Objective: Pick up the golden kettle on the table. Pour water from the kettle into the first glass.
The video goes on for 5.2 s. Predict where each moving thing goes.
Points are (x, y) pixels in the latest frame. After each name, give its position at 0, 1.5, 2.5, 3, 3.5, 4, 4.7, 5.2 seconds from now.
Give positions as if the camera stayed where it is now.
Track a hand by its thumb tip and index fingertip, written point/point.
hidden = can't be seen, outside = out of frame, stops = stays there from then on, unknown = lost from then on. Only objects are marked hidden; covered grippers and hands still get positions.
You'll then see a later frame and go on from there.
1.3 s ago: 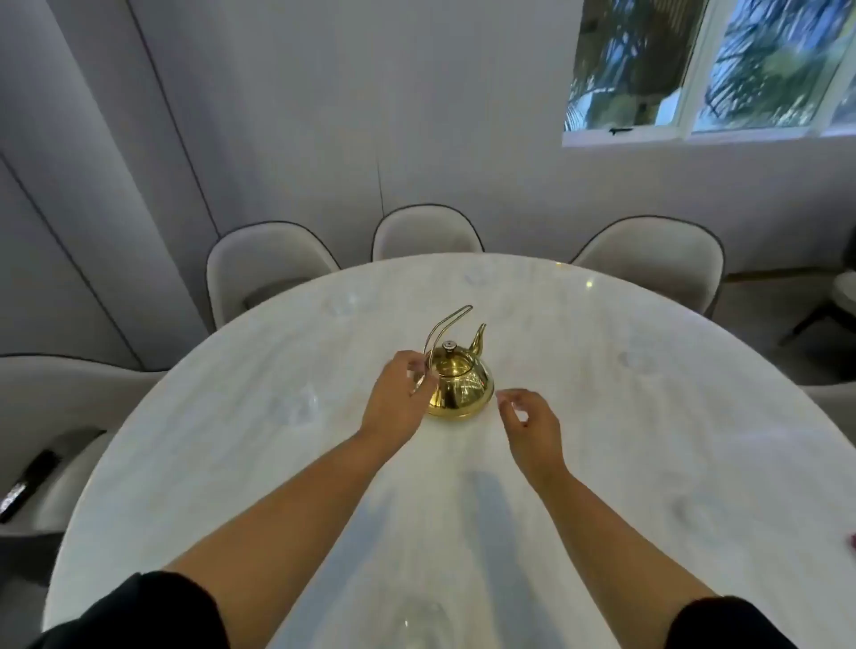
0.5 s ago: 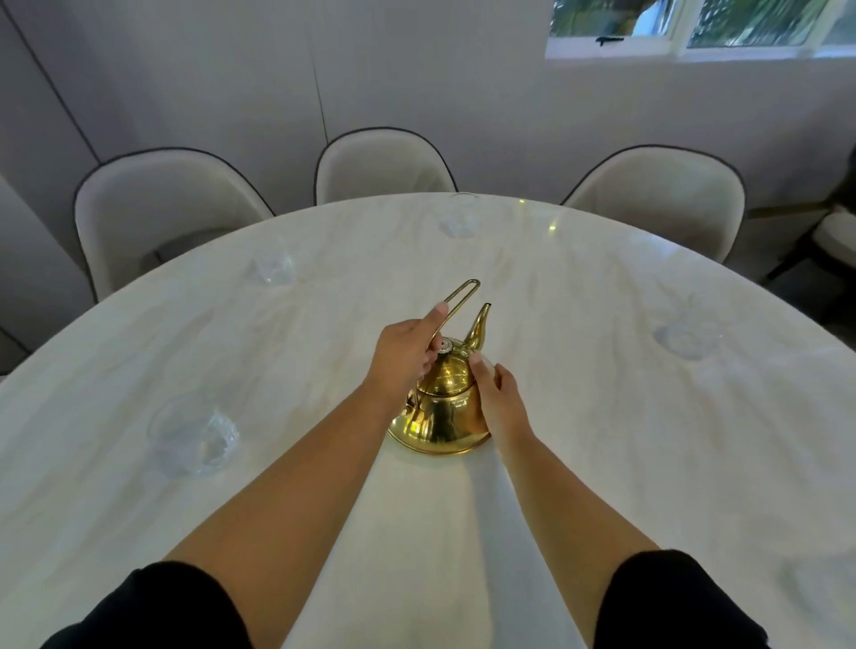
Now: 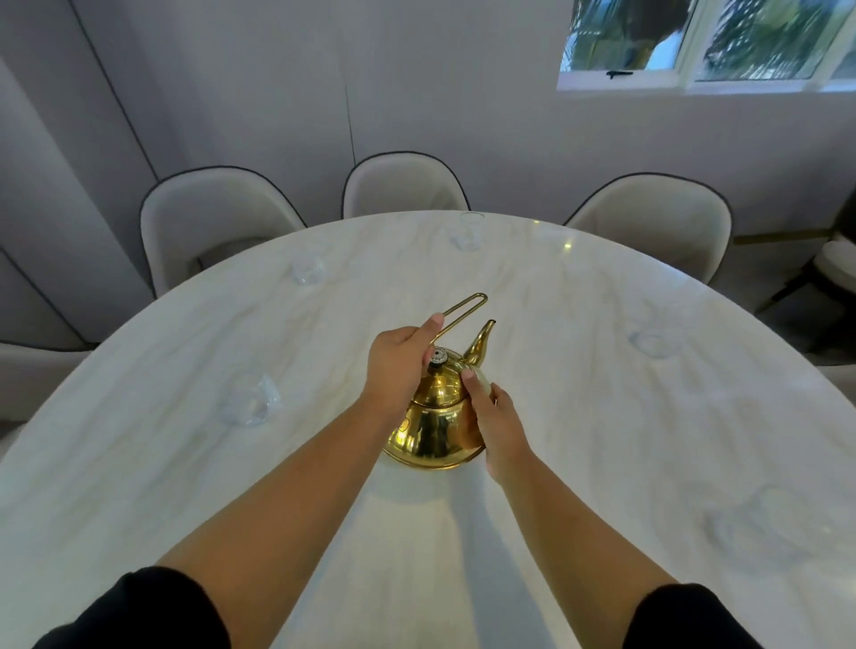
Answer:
golden kettle: (436, 415) outside outside outside outside outside outside outside
right hand: (460, 365)/(467, 384) outside outside outside outside outside outside outside

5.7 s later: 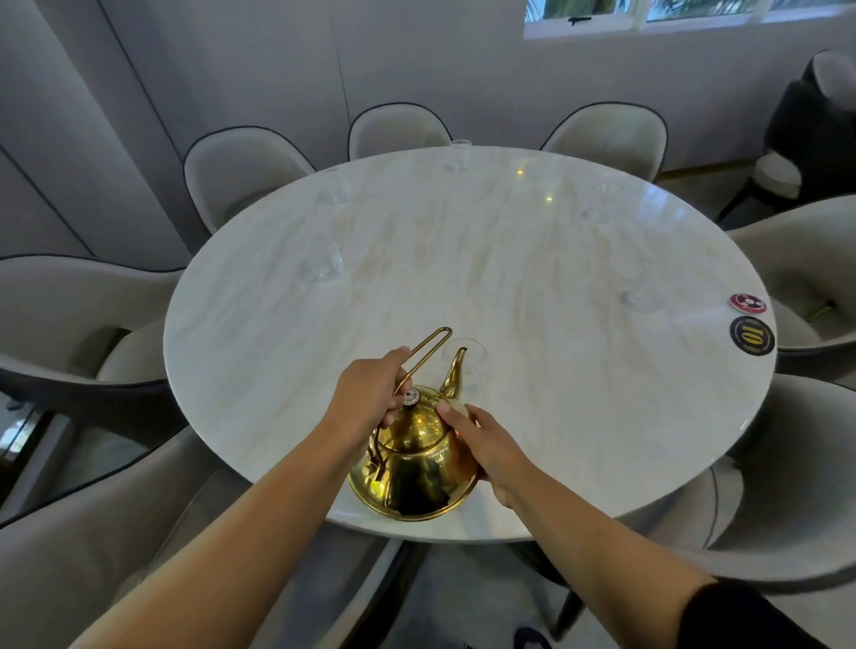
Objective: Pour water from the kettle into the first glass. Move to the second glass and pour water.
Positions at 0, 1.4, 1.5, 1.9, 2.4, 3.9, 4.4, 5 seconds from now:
golden kettle: (413, 455) (820, 409) (806, 397) (771, 352) (747, 324) (717, 301) stops
left hand: (407, 346)/(408, 390) outside (840, 281)/outside (784, 252)/(812, 279) (751, 232)/(776, 247) (725, 200)/(724, 221) (723, 200)/(734, 216) (722, 201)/(730, 217)
right hand: (439, 402)/(450, 405) (848, 350)/(769, 361) (818, 342)/(764, 354) (763, 310)/(726, 324) (727, 289)/(700, 312) (710, 270)/(685, 309) (707, 272)/(689, 310) (707, 272)/(696, 310)

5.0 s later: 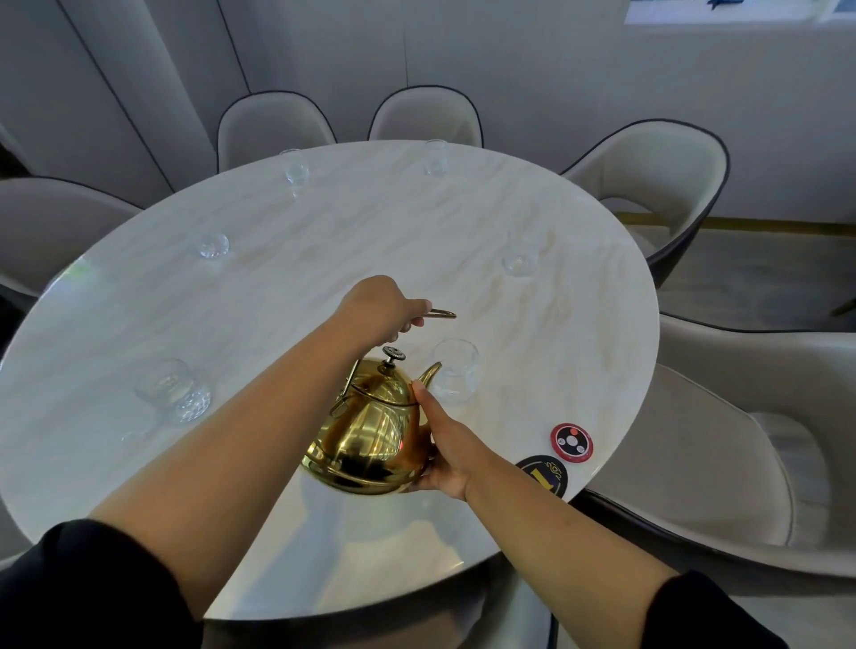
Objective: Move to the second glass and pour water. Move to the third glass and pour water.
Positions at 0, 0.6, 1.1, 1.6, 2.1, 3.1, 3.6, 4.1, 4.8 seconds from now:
golden kettle: (370, 427) (370, 427) (377, 427) (399, 457) (412, 468) (767, 540) outside outside outside
left hand: (429, 302)/(421, 328) (431, 302)/(424, 329) (437, 299)/(431, 326) (419, 323)/(423, 352) (419, 351)/(411, 392) outside outside outside outside
right hand: (414, 387)/(402, 427) (415, 387)/(402, 426) (421, 385)/(408, 424) (428, 399)/(420, 432) (437, 413)/(447, 412) (800, 471)/(752, 453) outside outside outside

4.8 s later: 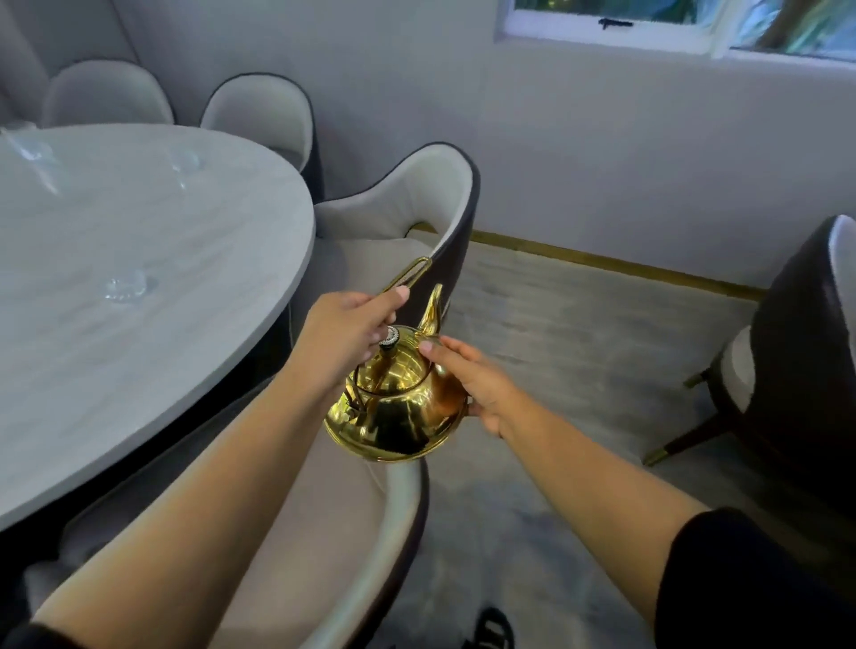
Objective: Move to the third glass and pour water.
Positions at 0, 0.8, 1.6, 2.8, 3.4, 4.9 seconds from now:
golden kettle: (395, 397) (416, 278) (309, 234) (140, 267) (128, 270) (127, 265)
left hand: (406, 283)/(396, 323) (408, 193)/(413, 215) (266, 170)/(285, 181) (71, 188)/(78, 214) (61, 187)/(70, 208) (61, 185)/(63, 204)
right hand: (420, 345)/(434, 341) (413, 245)/(408, 253) (285, 216)/(269, 238) (123, 251)/(127, 276) (115, 250)/(127, 289) (115, 248)/(131, 267)

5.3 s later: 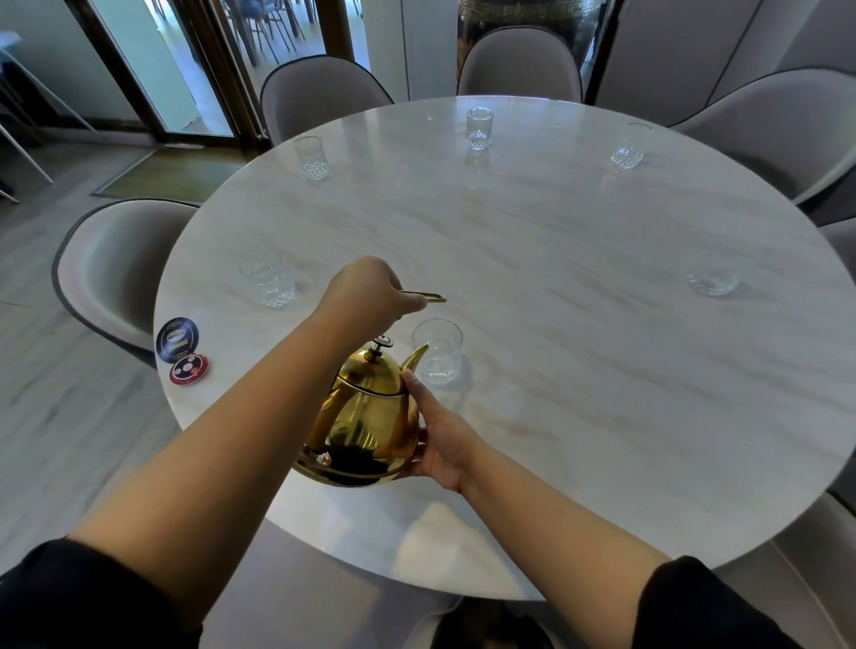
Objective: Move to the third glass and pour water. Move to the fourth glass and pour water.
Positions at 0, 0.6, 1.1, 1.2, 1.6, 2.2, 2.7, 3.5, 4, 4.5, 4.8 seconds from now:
golden kettle: (360, 418) (359, 420) (370, 432) (375, 438) (436, 511) outside outside hidden hidden outside outside
left hand: (426, 296)/(403, 316) (420, 294)/(397, 317) (395, 311)/(384, 326) (395, 318)/(387, 337) (471, 404)/(449, 448) outside unknown
right hand: (407, 374)/(392, 400) (403, 377)/(397, 405) (406, 379)/(401, 392) (410, 383)/(409, 386) (468, 452)/(473, 417) outside/(666, 605) outside unknown

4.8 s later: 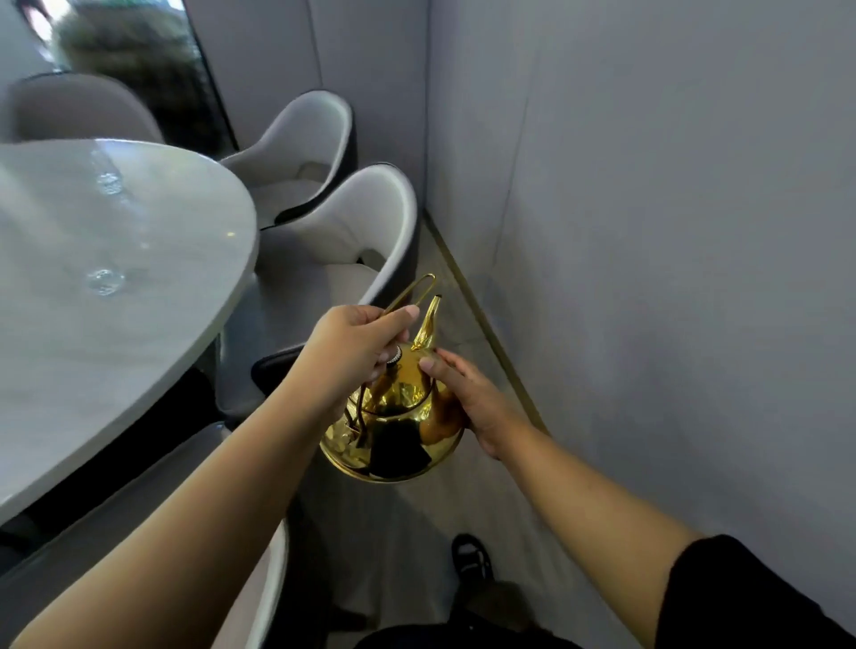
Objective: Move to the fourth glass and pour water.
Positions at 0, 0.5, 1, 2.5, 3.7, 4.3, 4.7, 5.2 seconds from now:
golden kettle: (393, 416) (361, 303) (236, 283) (38, 264) stops
left hand: (419, 306)/(412, 342) (344, 206)/(355, 230) (190, 194)/(206, 215) outside (11, 172)/(5, 196) stops
right hand: (419, 365)/(423, 351) (355, 270)/(344, 273) (222, 254)/(219, 270) (42, 237)/(44, 268) (49, 236)/(58, 264) (46, 239)/(58, 274) (48, 239)/(61, 267) (50, 239)/(63, 277)

